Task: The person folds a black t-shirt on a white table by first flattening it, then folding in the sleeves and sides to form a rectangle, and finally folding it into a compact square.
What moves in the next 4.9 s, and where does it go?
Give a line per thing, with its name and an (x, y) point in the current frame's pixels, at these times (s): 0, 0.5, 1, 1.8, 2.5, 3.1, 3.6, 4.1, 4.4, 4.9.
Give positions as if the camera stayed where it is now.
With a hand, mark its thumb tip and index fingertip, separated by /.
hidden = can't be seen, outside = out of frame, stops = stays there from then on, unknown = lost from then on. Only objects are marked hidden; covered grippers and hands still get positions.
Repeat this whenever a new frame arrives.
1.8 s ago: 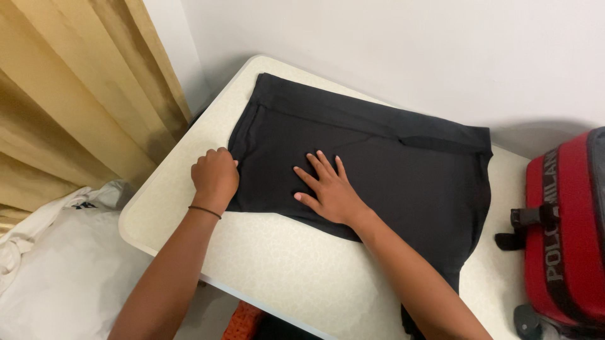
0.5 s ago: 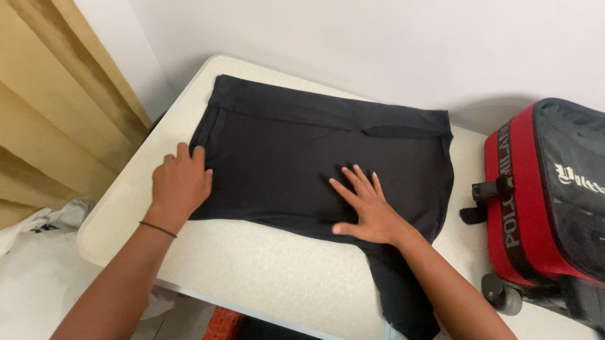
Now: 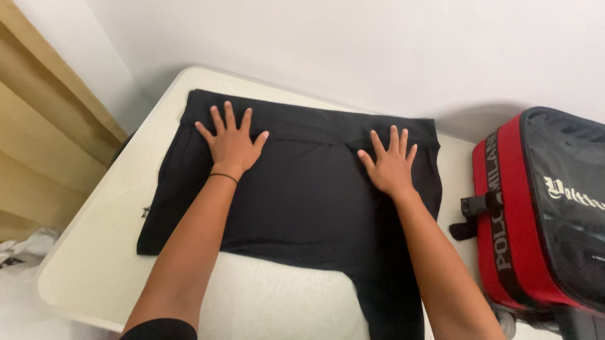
black t-shirt: (301, 189) (301, 173) (307, 167) (305, 184) (309, 182) stops
left hand: (265, 135)/(247, 111) (263, 113)/(245, 93) (291, 165)/(278, 141) (249, 180)/(239, 161) (371, 276)/(371, 239) (372, 275)/(372, 239) (369, 281)/(372, 241) (368, 295)/(370, 237) (369, 298)/(372, 238) (350, 213)/(343, 182)
right hand: (359, 155)/(374, 132) (359, 143)/(375, 124) (344, 181)/(356, 154) (385, 220)/(397, 201) (404, 240)/(429, 243) (425, 231)/(434, 229) (431, 254)/(460, 247) (427, 263)/(448, 239) (427, 271)/(449, 253) (379, 199)/(393, 178)

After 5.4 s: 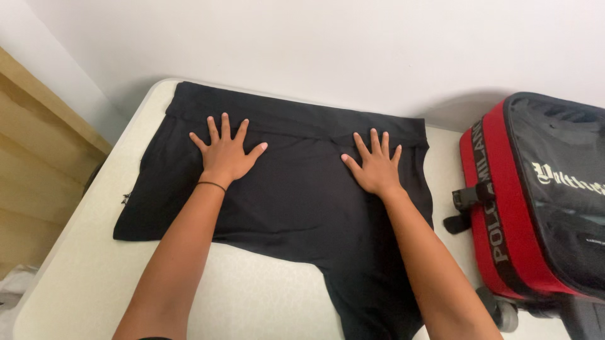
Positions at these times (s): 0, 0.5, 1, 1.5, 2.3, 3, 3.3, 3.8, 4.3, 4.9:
black t-shirt: (288, 179) (289, 174) (289, 177) (288, 191) (290, 192) (294, 193) (292, 189) (292, 189) (290, 193) (285, 181)
left hand: (264, 145)/(244, 121) (272, 144)/(258, 121) (347, 317)/(345, 289) (334, 337)/(332, 318) (318, 333)/(332, 326) (336, 335)/(332, 317) (336, 327)/(331, 319) (327, 319)/(330, 315) (334, 308)/(337, 305) (333, 222)/(327, 233)
right hand: (343, 158)/(357, 135) (340, 160)/(351, 138) (364, 253)/(366, 234) outside/(381, 327) outside/(378, 331) outside/(392, 334) outside/(373, 325) (420, 318)/(409, 304) (394, 325)/(398, 292) (403, 214)/(398, 201)

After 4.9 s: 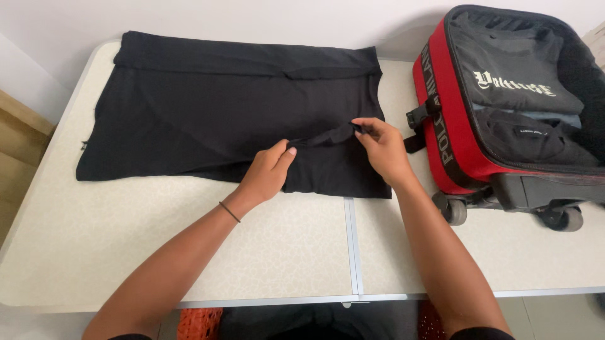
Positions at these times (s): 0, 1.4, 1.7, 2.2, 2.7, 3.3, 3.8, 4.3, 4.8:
black t-shirt: (242, 115) (238, 116) (239, 116) (246, 121) (238, 121) (230, 119) stops
left hand: (292, 148)/(290, 161) (308, 179)/(300, 152) (309, 183)/(301, 151) (202, 157)/(195, 132) (202, 181)/(196, 173) (131, 163)/(142, 156) (94, 171)/(95, 169) (73, 183)/(83, 180) (77, 178)/(83, 184)
right hand: (358, 133)/(352, 123) (316, 156)/(317, 142) (322, 159)/(326, 136) (329, 156)/(330, 134) (308, 158)/(306, 139) (208, 187)/(204, 174) (196, 181)/(193, 177) (198, 186)/(187, 180) (198, 196)/(197, 190)

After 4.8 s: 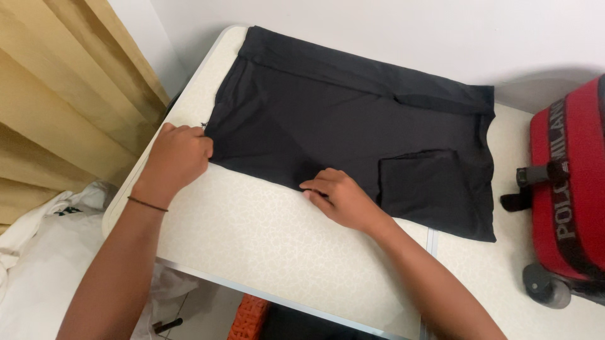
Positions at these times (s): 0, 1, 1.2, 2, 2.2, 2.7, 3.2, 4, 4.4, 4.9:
left hand: (204, 149)/(206, 155) (262, 150)/(250, 119) (274, 161)/(265, 129) (229, 156)/(195, 148) (221, 156)/(191, 156) (199, 146)/(180, 130) (211, 88)/(191, 79) (239, 103)/(228, 102) (233, 80)/(220, 97) (237, 84)/(219, 102)
right hand: (305, 195)/(302, 188) (323, 196)/(326, 160) (374, 196)/(377, 166) (448, 243)/(444, 222) (451, 237)/(445, 222) (458, 243)/(450, 233) (487, 178)/(478, 173) (452, 175)/(450, 173) (456, 175)/(450, 164) (454, 168)/(448, 158)

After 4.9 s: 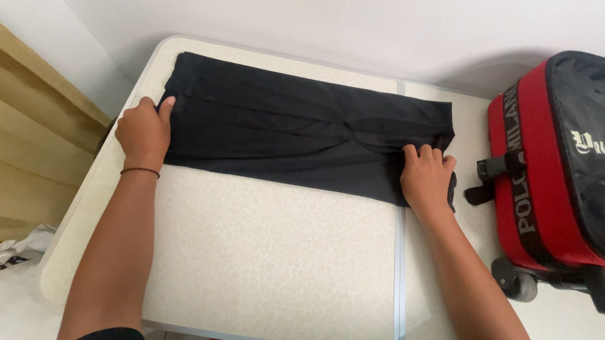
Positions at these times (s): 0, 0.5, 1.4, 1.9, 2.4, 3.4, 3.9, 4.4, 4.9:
black t-shirt: (307, 130) (299, 131) (300, 134) (299, 141) (298, 140) (322, 155) (325, 158) (324, 151) (318, 146)
left hand: (172, 98)/(155, 119) (275, 152)/(271, 135) (248, 150)/(231, 117) (246, 160)/(224, 124) (267, 141)/(254, 113) (313, 192)/(313, 151) (288, 194)/(294, 148) (192, 138)/(185, 128) (189, 140)/(177, 128)
right hand: (414, 161)/(407, 150) (336, 167)/(337, 151) (376, 184)/(397, 153) (395, 164)/(418, 142) (343, 141)/(363, 120) (356, 130)/(370, 106) (362, 129)/(372, 104) (244, 207)/(252, 185) (202, 246)/(217, 214)

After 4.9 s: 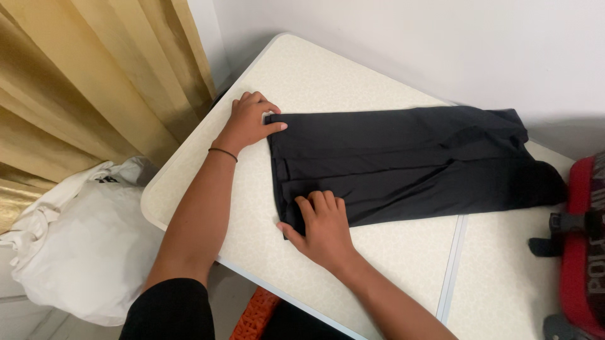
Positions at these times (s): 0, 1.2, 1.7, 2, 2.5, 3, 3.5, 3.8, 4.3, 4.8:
black t-shirt: (406, 166) (408, 169) (393, 180) (403, 182) (417, 175) (414, 177) (414, 179) (416, 181) (407, 181) (416, 188)
left hand: (284, 130)/(277, 117) (282, 127)/(272, 120) (264, 115)/(259, 101) (304, 98)/(305, 88) (382, 113)/(382, 114) (392, 118)/(383, 107) (391, 156)/(388, 142) (384, 150)/(386, 146) (376, 157)/(385, 139) (385, 191)/(386, 161)
right hand: (280, 226)/(299, 201) (299, 215)/(299, 205) (294, 221)/(290, 225) (335, 212)/(319, 204) (405, 192)/(396, 189) (410, 205)/(403, 212) (409, 219)/(430, 218) (392, 205)/(411, 193) (378, 205)/(408, 184) (423, 229)/(428, 191)

